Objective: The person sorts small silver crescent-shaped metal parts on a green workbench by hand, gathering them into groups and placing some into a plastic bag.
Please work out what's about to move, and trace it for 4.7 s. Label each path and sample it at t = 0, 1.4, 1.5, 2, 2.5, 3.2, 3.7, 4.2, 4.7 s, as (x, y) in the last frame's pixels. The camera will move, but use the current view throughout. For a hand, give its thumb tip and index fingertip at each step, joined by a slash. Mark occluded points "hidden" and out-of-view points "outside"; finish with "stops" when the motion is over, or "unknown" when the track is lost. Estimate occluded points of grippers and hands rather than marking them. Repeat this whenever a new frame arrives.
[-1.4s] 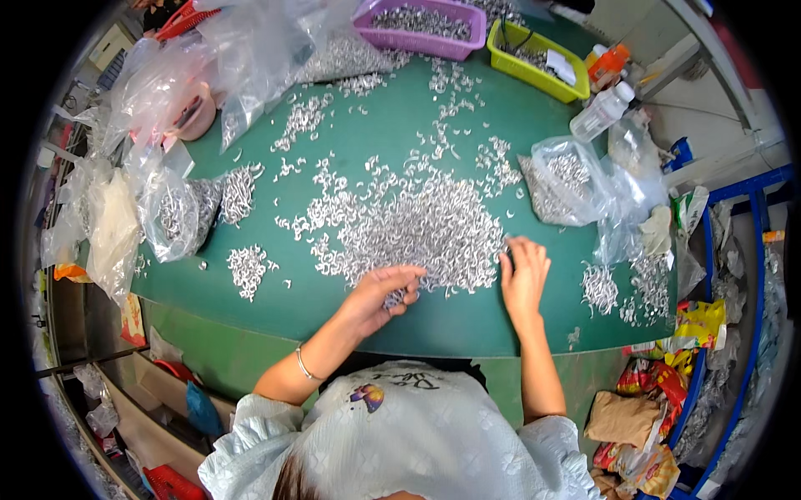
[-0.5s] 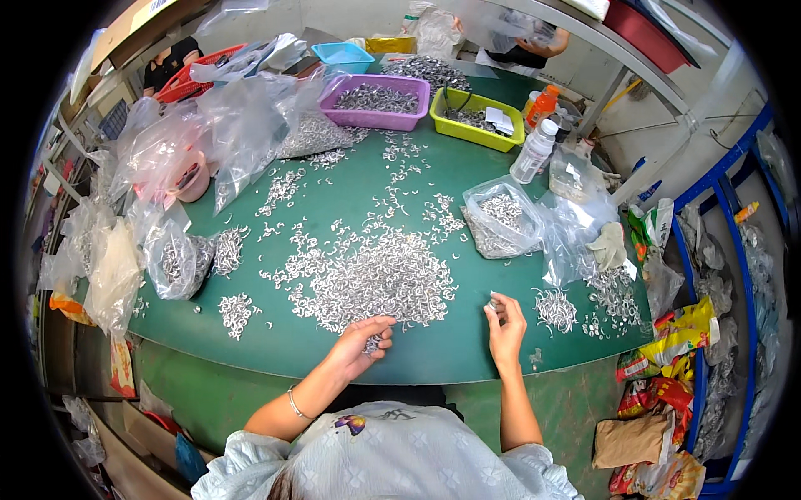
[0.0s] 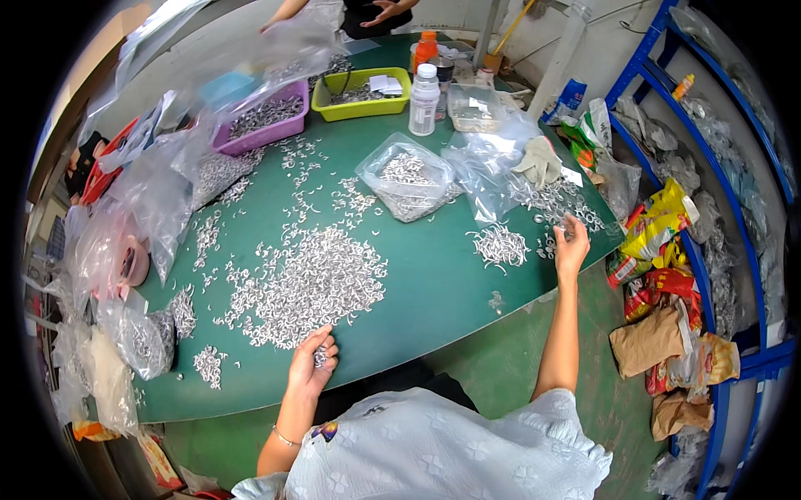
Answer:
large clear plastic bag with label: (232, 69) (214, 124) (209, 130) (207, 132) (174, 178) (109, 367) (115, 467) (73, 335) (83, 221)
left hand: (322, 333)/(327, 327) (208, 170)/(210, 193) (211, 171)/(210, 189) (131, 174)/(128, 164) (78, 195)/(74, 180) unknown
right hand: (552, 228)/(562, 215) (593, 412)/(583, 433) (608, 469)/(605, 463) (641, 477)/(636, 489) (654, 454)/(653, 494) outside (120, 407)/(122, 407) (59, 288)/(54, 285) (55, 230)/(58, 206)

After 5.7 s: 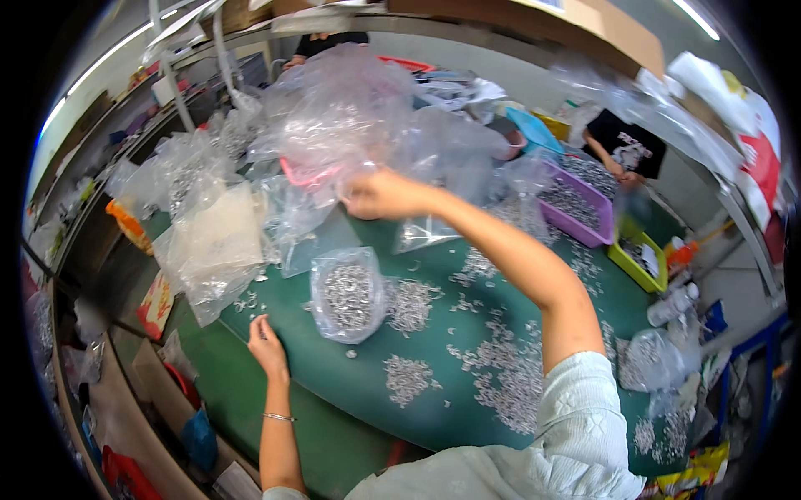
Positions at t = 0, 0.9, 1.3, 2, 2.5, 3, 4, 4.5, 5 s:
handful of silver crescent parts: hidden (496, 435) (514, 439) (512, 444) (521, 437) (476, 409) hidden hidden hidden
large pile of silver crescent parts: (513, 375) (530, 373) (530, 375) (528, 383) (540, 377) (550, 382) (545, 381) (545, 371) (545, 365)
left hand: (267, 316)/(268, 312) (507, 415)/(517, 411) (523, 420)/(534, 415) (525, 426)/(535, 421) (529, 415)/(539, 410) (474, 381)/(481, 378) (511, 431)/(525, 400) (530, 391)/(544, 372) (556, 381)/(572, 371)
right hand: (366, 210)/(357, 190) (537, 422)/(543, 400) (575, 400)/(583, 386) (570, 363)/(572, 359) (568, 390)/(570, 387) (540, 412)/(542, 397) (537, 425)/(543, 403) (548, 413)/(575, 387) (539, 422)/(557, 393)

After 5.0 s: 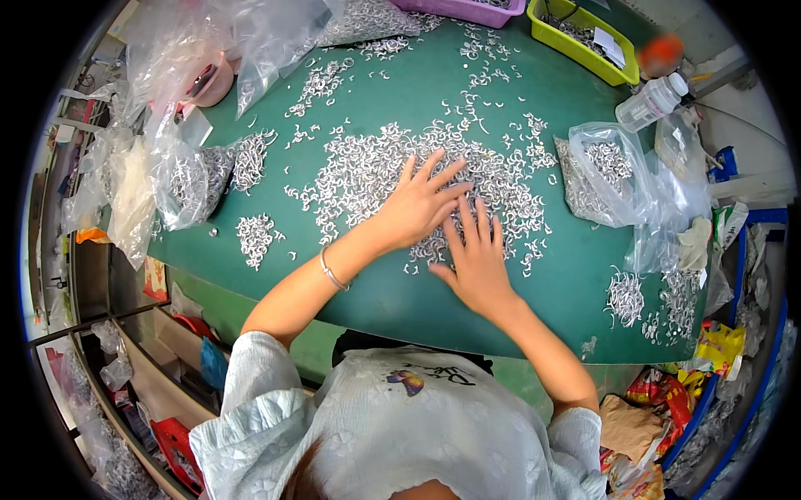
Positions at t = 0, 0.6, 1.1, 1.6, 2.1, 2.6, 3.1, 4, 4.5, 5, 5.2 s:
left hand: (444, 201)/(466, 184) (406, 267)/(428, 241) (388, 267)/(417, 242) (387, 288)/(408, 258) (394, 304)/(421, 281) (403, 315)/(420, 293) (388, 320)/(400, 304) (375, 299)/(379, 278) (397, 315)/(426, 289) (409, 334)/(444, 307) (404, 314)/(427, 284)
right hand: (432, 263)/(447, 217) (441, 284)/(441, 246) (463, 262)/(469, 228) (455, 312)/(469, 273) (456, 314)/(465, 278) (439, 310)/(446, 267) (410, 326)/(422, 277) (438, 344)/(449, 293) (482, 312)/(492, 284) (446, 337)/(457, 295) (425, 344)/(439, 296)

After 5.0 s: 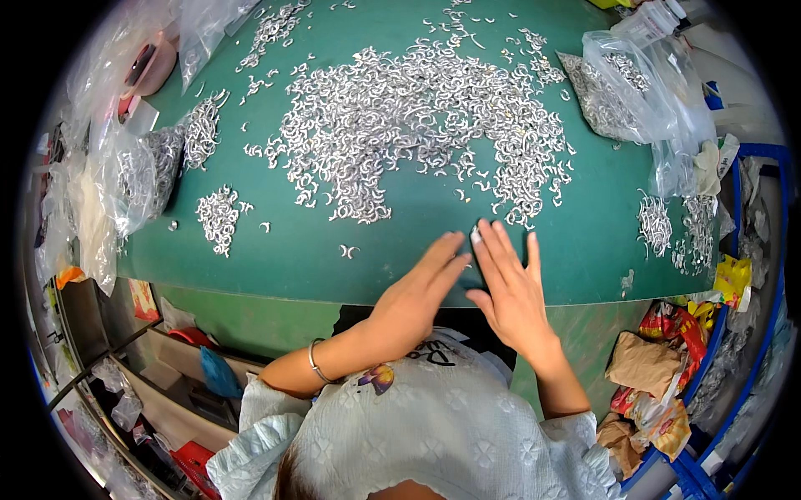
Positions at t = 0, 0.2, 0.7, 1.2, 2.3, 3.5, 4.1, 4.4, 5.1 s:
left hand: (426, 297)/(465, 257) (416, 274)/(442, 230) (458, 240)/(495, 203) (437, 225)/(461, 184) (445, 291)/(475, 264) (440, 272)/(449, 253) (437, 269)/(451, 252) (467, 275)/(498, 244) (416, 283)/(434, 264)
right hand: (469, 294)/(477, 241) (447, 306)/(457, 244) (543, 283)/(585, 228) (493, 290)/(516, 225) (497, 309)/(499, 251) (461, 313)/(464, 256) (486, 325)/(498, 269) (534, 280)/(569, 225) (482, 259)/(493, 202)

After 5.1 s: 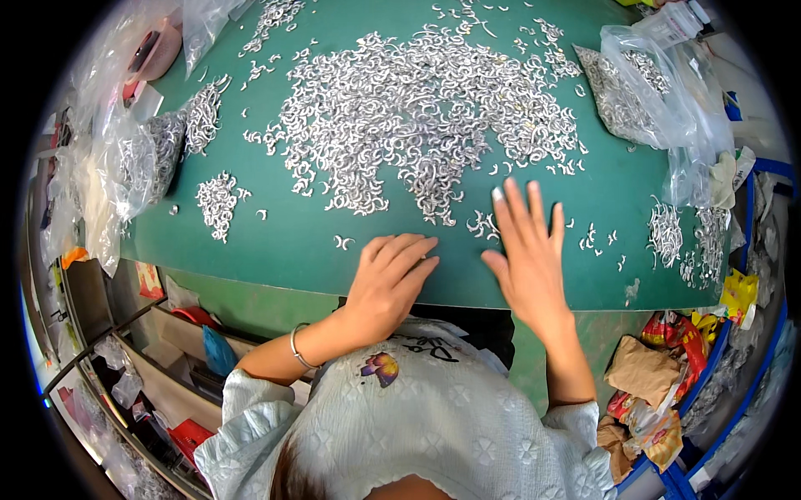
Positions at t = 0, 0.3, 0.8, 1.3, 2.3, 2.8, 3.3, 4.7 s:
left hand: (413, 277)/(433, 259) (392, 269)/(405, 247) (431, 269)/(440, 244) (432, 282)/(440, 265) (229, 214)/(219, 205) (211, 197)/(204, 191) (222, 197)/(220, 189) (209, 148)/(199, 136)
right hand: (484, 256)/(499, 198) (462, 301)/(470, 244) (499, 274)/(498, 254) (463, 280)/(463, 274) unknown

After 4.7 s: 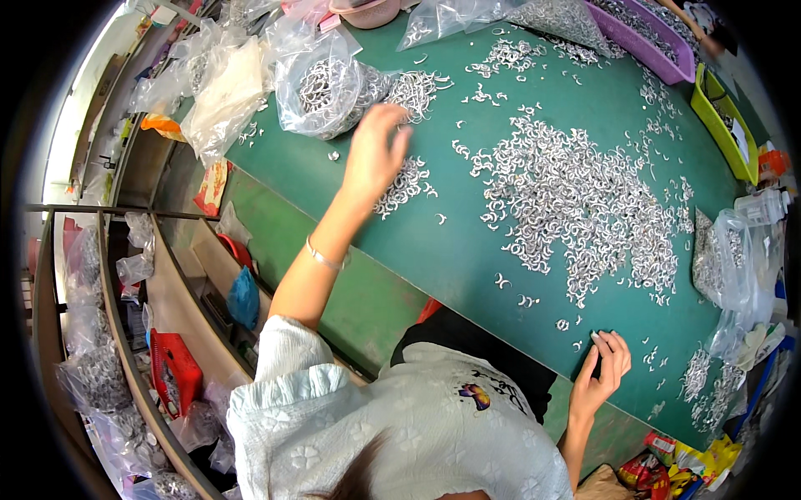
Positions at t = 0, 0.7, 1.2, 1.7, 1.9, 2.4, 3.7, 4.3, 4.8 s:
small cluster of silver crescent parts: (502, 280) (509, 284) (473, 246) (478, 249) (478, 249) (478, 249) (478, 249) (469, 251) (458, 249)
left hand: (410, 128)/(407, 111) (508, 312)/(524, 287) (468, 265)/(475, 247) (529, 323)/(542, 316) (482, 282)/(493, 273) (522, 346)/(538, 332) (473, 299)/(481, 296) (462, 269)/(478, 263) (573, 297)/(602, 267)
right hand: (596, 348)/(597, 338) (581, 355)/(587, 341) (580, 358)/(588, 342) (558, 353)/(578, 330) (527, 357)/(555, 323) (510, 387)/(543, 345) (521, 375)/(549, 329) (546, 376)/(587, 335) (601, 319)/(637, 285)

